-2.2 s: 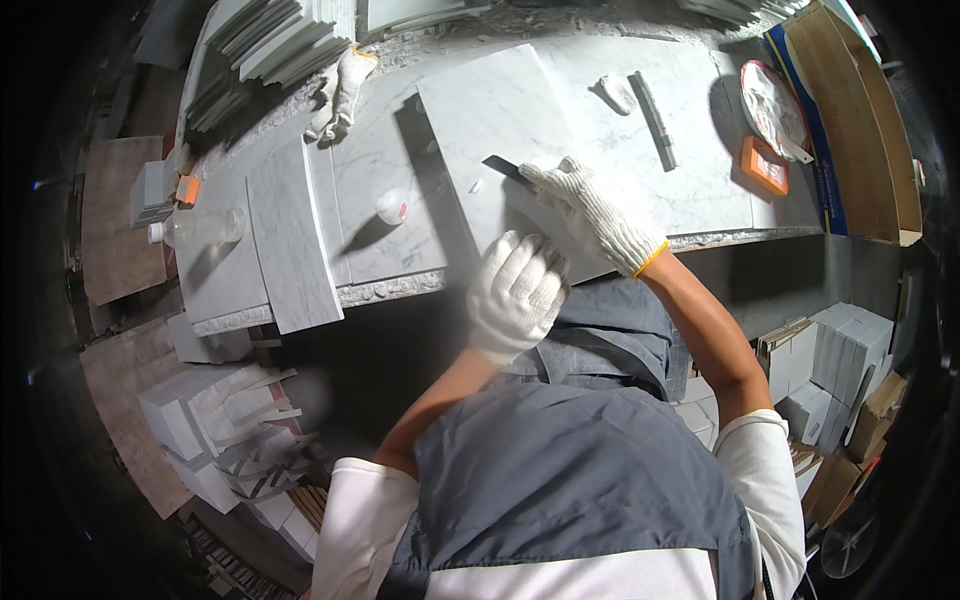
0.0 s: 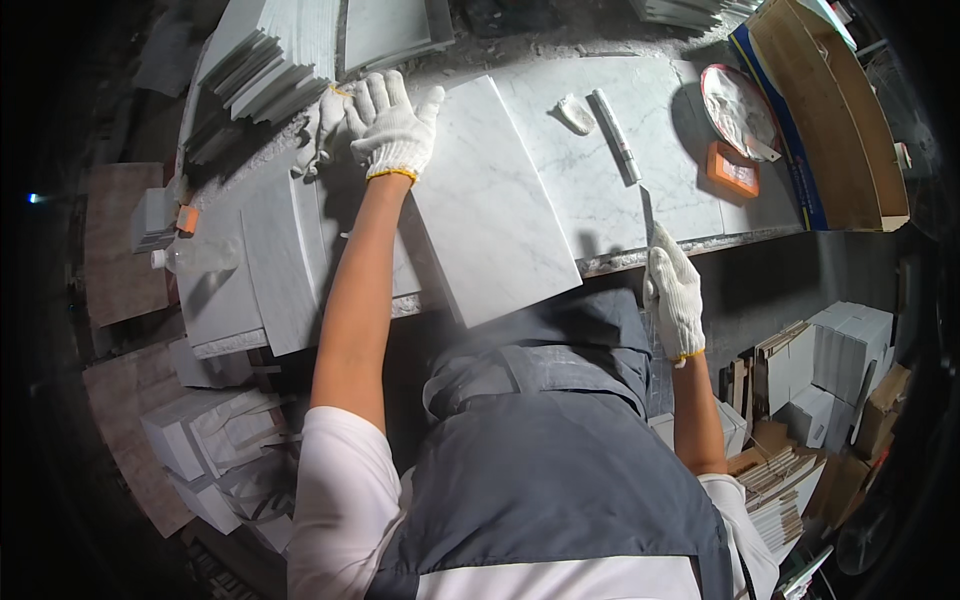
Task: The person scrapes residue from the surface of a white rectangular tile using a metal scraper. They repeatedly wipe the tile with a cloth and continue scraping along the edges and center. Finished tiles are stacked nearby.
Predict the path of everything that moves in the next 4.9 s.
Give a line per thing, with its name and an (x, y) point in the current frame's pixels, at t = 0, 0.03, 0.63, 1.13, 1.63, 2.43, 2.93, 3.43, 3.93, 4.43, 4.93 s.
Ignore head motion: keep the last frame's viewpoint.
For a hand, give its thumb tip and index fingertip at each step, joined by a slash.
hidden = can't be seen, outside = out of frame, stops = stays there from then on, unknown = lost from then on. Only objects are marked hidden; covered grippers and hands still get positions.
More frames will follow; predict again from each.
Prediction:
flat metal scraper blade: (646, 211) (652, 213) (661, 213) (679, 216) (663, 210) (630, 213) (631, 215) (608, 219) (538, 266) (545, 298) (589, 282)
left hand: (476, 100)/(428, 60) (469, 96)/(422, 58) (594, 305)/(584, 247) (512, 152)/(495, 122) (614, 386)/(626, 341) (478, 234)/(483, 192) (589, 349)/(599, 336) (581, 330)/(592, 306) (563, 274)/(556, 278) (563, 301)/(563, 306) (490, 265)/(483, 252)
right hand: (655, 249)/(651, 229) (659, 250)/(654, 230) (666, 247)/(652, 239) (667, 248)/(653, 241) (662, 251)/(655, 234) (632, 248)/(627, 228) (633, 246)/(632, 225) (623, 251)/(619, 232) (578, 300)/(570, 269) (578, 322)/(573, 305) (610, 306)/(605, 294)

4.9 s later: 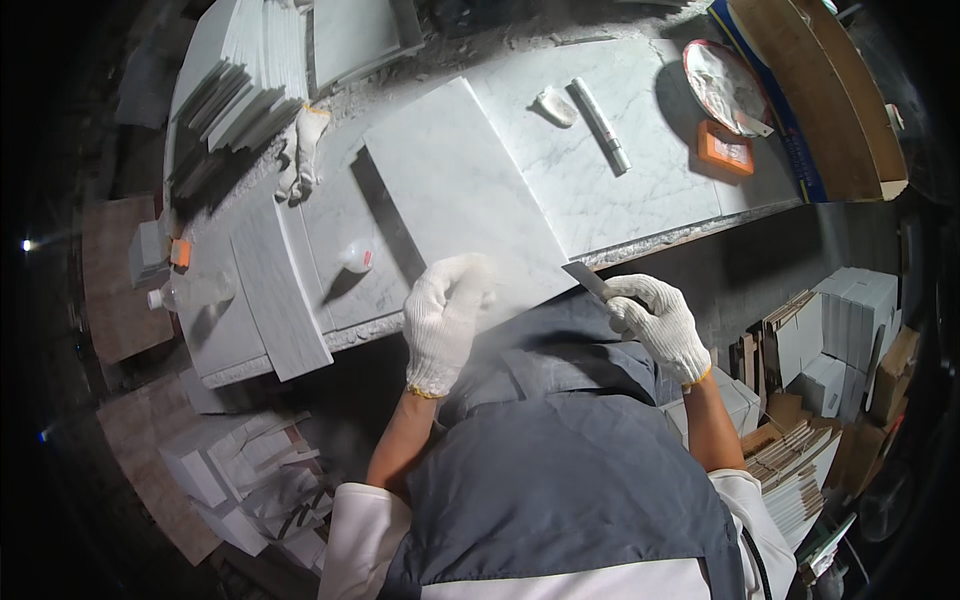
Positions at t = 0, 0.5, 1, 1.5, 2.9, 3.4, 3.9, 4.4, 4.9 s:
flat metal scraper blade: (586, 279) (615, 210) (604, 223) (610, 219) (593, 186) (555, 189) (564, 182) (594, 164) (629, 235)
left hand: (482, 273)/(475, 261) (599, 359)/(607, 324) (514, 281)/(499, 246) (544, 261)/(530, 214) (533, 290)/(530, 256) (495, 282)/(473, 244) (521, 250)/(490, 193) (568, 303)/(560, 240) (547, 294)/(532, 236)
right hand: (610, 303)/(604, 291) (635, 247)/(626, 232) (623, 257)/(615, 246) (624, 251)/(617, 239) (611, 217)/(612, 198) (583, 208)/(583, 193) (589, 201)/(591, 189) (608, 195)/(608, 187) (632, 269)/(629, 260)

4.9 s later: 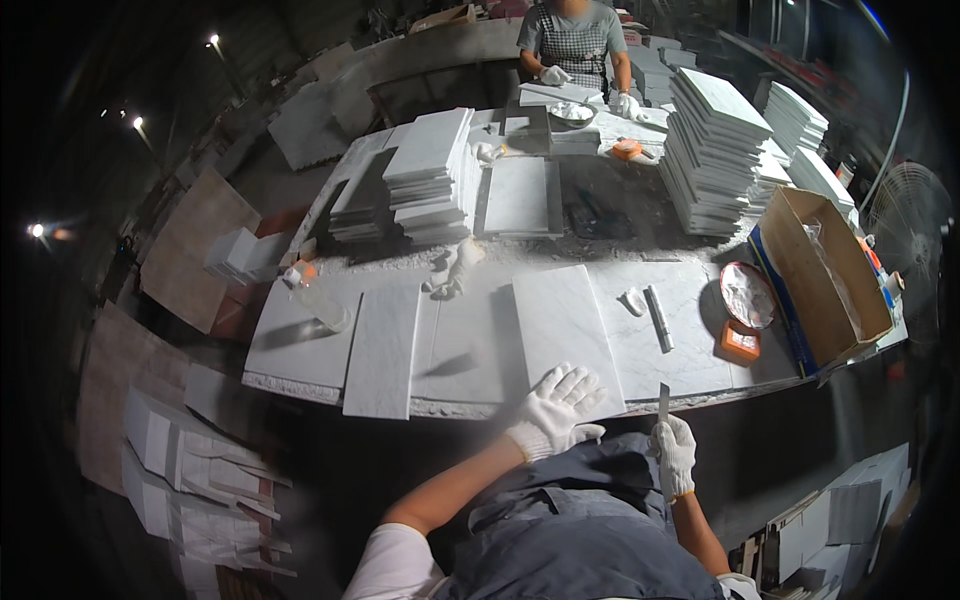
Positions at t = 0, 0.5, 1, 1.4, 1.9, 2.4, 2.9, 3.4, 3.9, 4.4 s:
flat metal scraper blade: (663, 400) (671, 427) (677, 426) (684, 418) (662, 398) (652, 396) (663, 362) (685, 352) (660, 365) (648, 366)
left hand: (597, 427)/(597, 385) (587, 311)/(576, 274) (601, 407)/(608, 366) (607, 437)/(619, 398) (576, 391)/(567, 346) (599, 452)/(593, 430) (596, 414)/(592, 386) (630, 391)/(632, 387) (636, 418)/(650, 397) (618, 444)/(634, 439)
right hand: (661, 424)/(659, 421) (662, 449)/(662, 445) (670, 445)/(666, 443) (677, 438)/(672, 434) (659, 420)/(652, 412) (650, 416)/(643, 417) (657, 382)/(654, 376) (668, 369)/(664, 367) (648, 387)/(641, 383) (637, 387)/(633, 386)

